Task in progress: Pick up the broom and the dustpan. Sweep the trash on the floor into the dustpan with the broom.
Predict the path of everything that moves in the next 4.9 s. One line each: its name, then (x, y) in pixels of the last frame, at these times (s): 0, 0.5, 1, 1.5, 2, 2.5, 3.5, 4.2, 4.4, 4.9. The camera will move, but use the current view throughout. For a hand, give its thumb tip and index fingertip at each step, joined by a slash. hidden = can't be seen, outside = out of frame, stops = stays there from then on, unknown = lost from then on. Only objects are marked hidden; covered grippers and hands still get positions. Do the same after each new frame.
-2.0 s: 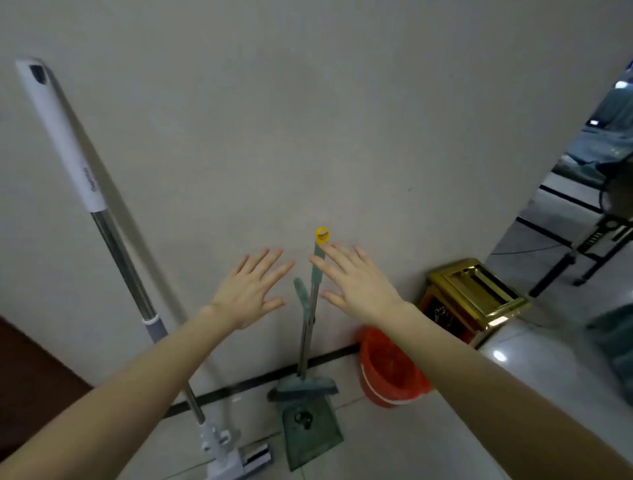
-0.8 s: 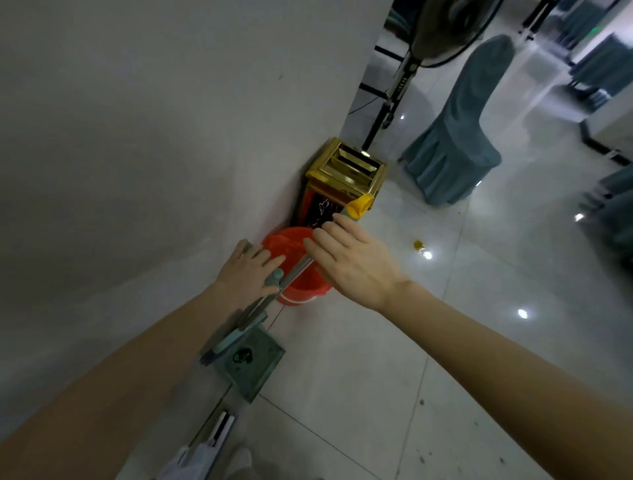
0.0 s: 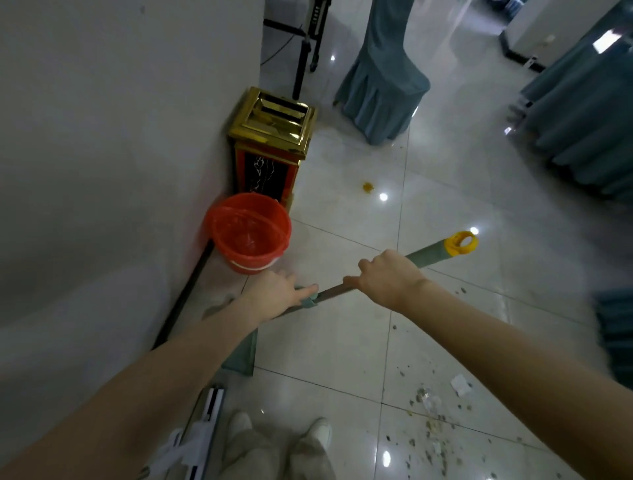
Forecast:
green broom with yellow handle loop: (331, 293) (383, 333) (416, 366) (463, 372) (485, 343) (527, 297) (533, 272) (492, 293) (481, 297) (485, 240)
green long-handled dustpan: (240, 351) (259, 370) (298, 362) (351, 360) (423, 328) (459, 288) (501, 248) (477, 242) (457, 233) (446, 208)
left hand: (291, 296)/(318, 278) (328, 331)/(356, 324) (334, 312)/(361, 306) (366, 316)/(371, 302) (451, 280)/(442, 270) (472, 251)/(487, 236) (506, 209)/(525, 206) (480, 198)/(489, 194) (482, 188)/(481, 188) (465, 170)/(470, 166)
right hand: (361, 276)/(339, 270) (430, 329)/(401, 314) (490, 382)/(468, 358) (524, 409)/(519, 396) (521, 384)/(516, 381) (548, 331)/(546, 325) (547, 284)/(540, 283) (508, 304)/(499, 304) (498, 310)/(489, 311) (500, 251)/(496, 253)

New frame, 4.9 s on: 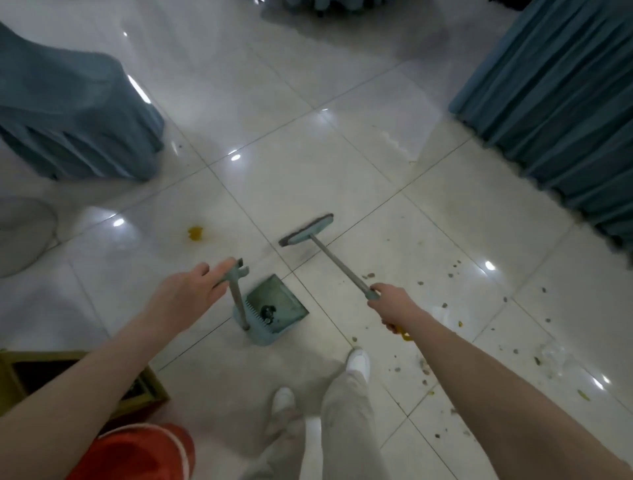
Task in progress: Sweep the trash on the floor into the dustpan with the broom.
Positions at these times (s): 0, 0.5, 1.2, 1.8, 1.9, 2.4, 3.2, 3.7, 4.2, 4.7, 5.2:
green broom with yellow handle loop: (345, 268) (311, 234) (427, 369) (440, 386) (430, 376) (482, 475) (543, 462) (453, 298) (435, 215) (444, 236) (484, 343)
green long-handled dustpan: (268, 310) (284, 272) (303, 317) (333, 385) (337, 395) (371, 453) outside (369, 321) (370, 217) (401, 209) (404, 238)
scattered food scraps and shells: (425, 368) (425, 368) (425, 368) (425, 368) (425, 368) (546, 467) (443, 379) (443, 379) (443, 379) (443, 379) (484, 390)
left hand: (228, 279)/(230, 258) (229, 257)/(228, 239) (271, 291)/(277, 266) (281, 313)/(295, 291) (282, 325)/(299, 303) (327, 398)/(341, 368) (370, 366)/(386, 337) (316, 261)/(343, 238) (342, 192)/(347, 179) (362, 186)/(360, 177) (382, 204)/(380, 193)
right hand: (373, 300)/(371, 298) (341, 252)/(334, 254) (476, 428)/(465, 419) (484, 442)/(472, 435) (472, 426)/(460, 418) outside outside (486, 353)/(482, 343) (460, 245)/(455, 248) (470, 271)/(463, 272) (518, 405)/(516, 395)

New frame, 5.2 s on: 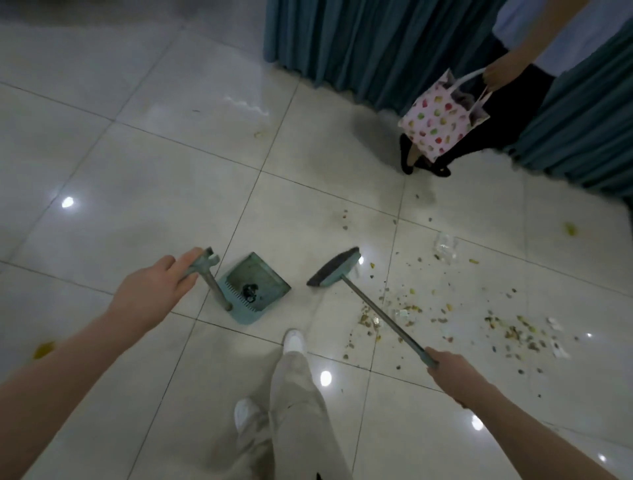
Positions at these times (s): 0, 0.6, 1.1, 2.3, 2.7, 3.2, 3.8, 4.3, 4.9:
green broom with yellow handle loop: (384, 316) (376, 230) (389, 249) (374, 319) (451, 373) (536, 424) (489, 233) (452, 191) (469, 271)
green long-handled dustpan: (250, 289) (296, 278) (319, 255) (297, 339) (347, 352) (434, 364) (433, 240) (420, 166) (439, 213)
scattered food scraps and shells: (410, 312) (436, 316) (436, 316) (436, 316) (453, 327) (473, 340) (412, 320) (412, 320) (409, 325)
square white paper scrap: (356, 274) (356, 274) (356, 274) (356, 274) (374, 311) hidden hidden hidden hidden
left hand: (197, 275)/(196, 250) (231, 251)/(231, 230) (257, 237)/(264, 218) (230, 290)/(241, 265) (286, 310)/(300, 280) (386, 282)/(400, 256) (391, 175)/(409, 159) (405, 133)/(407, 128) (421, 179)/(432, 166)
right hand: (429, 362)/(426, 348) (403, 259)/(398, 260) (413, 284)/(407, 284) (411, 360)/(403, 352) (506, 432)/(492, 416) outside (517, 272)/(511, 268) (464, 216)/(458, 221) (489, 313)/(481, 311)

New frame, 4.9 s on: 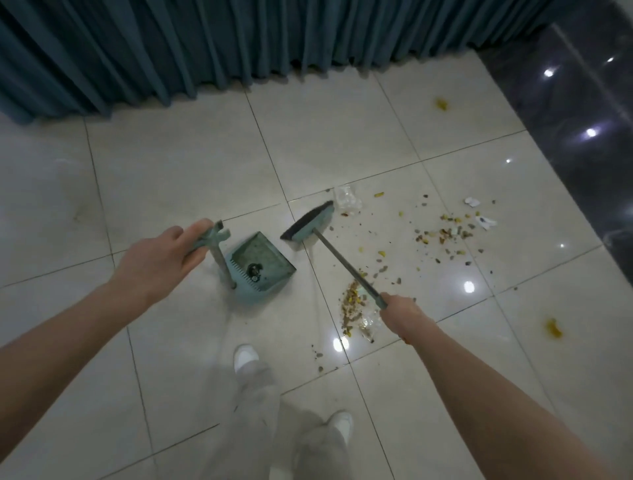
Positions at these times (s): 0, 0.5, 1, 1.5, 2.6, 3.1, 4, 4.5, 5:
green broom with yellow handle loop: (349, 268) (443, 373) (419, 291) (358, 180) (441, 384) (462, 327) (418, 159) (446, 253) (456, 354)
green long-handled dustpan: (256, 268) (327, 366) (362, 382) (316, 197) (343, 301) (363, 292) (382, 121) (401, 158) (405, 216)
scattered food scraps and shells: (354, 302) (359, 314) (356, 298) (356, 298) (357, 319) (359, 314) (359, 314) (356, 313) (355, 318)
crumpled clear plastic wrapper: (346, 199) (346, 199) (346, 199) (346, 199) (403, 311) (397, 320) stops
left hand: (205, 248)/(208, 223) (268, 327)/(269, 299) (284, 309)/(280, 275) (267, 158)/(268, 149) (324, 224)/(337, 202) (339, 193)/(357, 172) (360, 86)/(378, 73) (394, 103)/(409, 94) (416, 133)/(433, 122)
right hand: (388, 306)/(382, 302) (499, 431)/(489, 412) (469, 345)/(459, 326) (382, 208)/(378, 210) (480, 468)/(472, 447) (498, 403)/(490, 390) (434, 191)/(429, 190) (463, 306)/(455, 301) (470, 426)/(470, 411)

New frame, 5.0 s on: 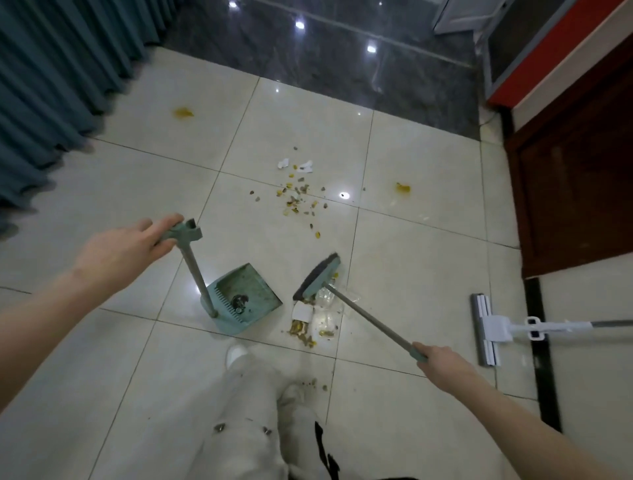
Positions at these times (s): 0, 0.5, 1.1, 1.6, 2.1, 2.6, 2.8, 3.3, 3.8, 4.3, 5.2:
green broom with yellow handle loop: (372, 320) (307, 229) (237, 129) (233, 107) (274, 162) (312, 250) (313, 242) (302, 127) (302, 115) (329, 171) (324, 169)
green long-handled dustpan: (240, 299) (221, 255) (169, 141) (187, 107) (178, 125) (185, 186) (188, 190) (223, 131) (252, 100) (252, 105) (234, 91)
scattered food scraps and shells: (305, 327) (308, 314) (308, 314) (308, 314) (305, 293) (305, 295) (305, 292) (310, 269) (310, 269) (312, 276) (312, 287)
small white tissue scrap: (284, 163) (284, 163) (284, 163) (284, 163) (289, 162) (317, 259) stops
left hand: (171, 241)/(173, 215) (153, 190)/(158, 167) (123, 122)/(131, 106) (124, 87)/(128, 82) (126, 103)/(131, 89) (133, 134)/(142, 116) (136, 127)/(142, 110) (172, 85)/(177, 72) (206, 66)/(211, 59) (224, 63)/(234, 52) (225, 34)/(237, 26)
right hand: (419, 360)/(412, 344) (345, 262)/(341, 255) (263, 148)/(263, 149) (254, 124)/(253, 128) (300, 186)/(298, 186) (337, 286)/(338, 284) (338, 275)/(339, 274) (323, 148)/(321, 149) (317, 135)/(315, 138) (341, 200)/(342, 201) (328, 194)/(330, 199)

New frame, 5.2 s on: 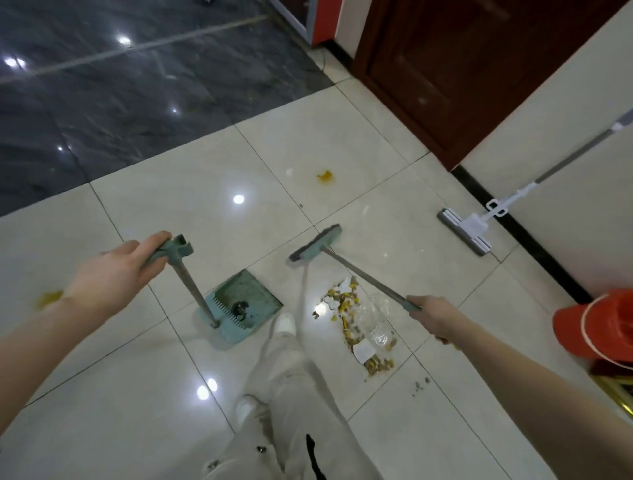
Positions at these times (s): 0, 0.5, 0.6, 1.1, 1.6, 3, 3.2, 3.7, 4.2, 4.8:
green broom with yellow handle loop: (368, 278) (311, 188) (311, 187) (349, 253) (341, 289) (373, 263) (415, 295) (444, 334) (367, 288) (375, 347)
green long-handled dustpan: (239, 307) (247, 218) (249, 207) (245, 228) (178, 273) (252, 252) (292, 248) (332, 250) (283, 249) (279, 268)
scattered food scraps and shells: (352, 329) (352, 329) (352, 329) (352, 329) (345, 324) (363, 298) (377, 301) (385, 311) (358, 301) (375, 328)
left hand: (164, 260)/(164, 236) (194, 194)/(186, 187) (200, 185)/(192, 181) (191, 195)/(198, 180) (123, 217)/(135, 199) (173, 219)/(181, 199) (221, 208)/(229, 188) (272, 193)/(285, 174) (239, 171)/(260, 159) (243, 203)/(260, 193)
right hand: (412, 307)/(406, 303) (340, 202)/(336, 206) (341, 203)/(339, 208) (384, 285)/(376, 284) (375, 319)/(371, 324) (415, 299)/(403, 291) (459, 337)/(450, 325) (483, 384)/(477, 375) (386, 333)/(381, 326) (415, 406)/(404, 391)

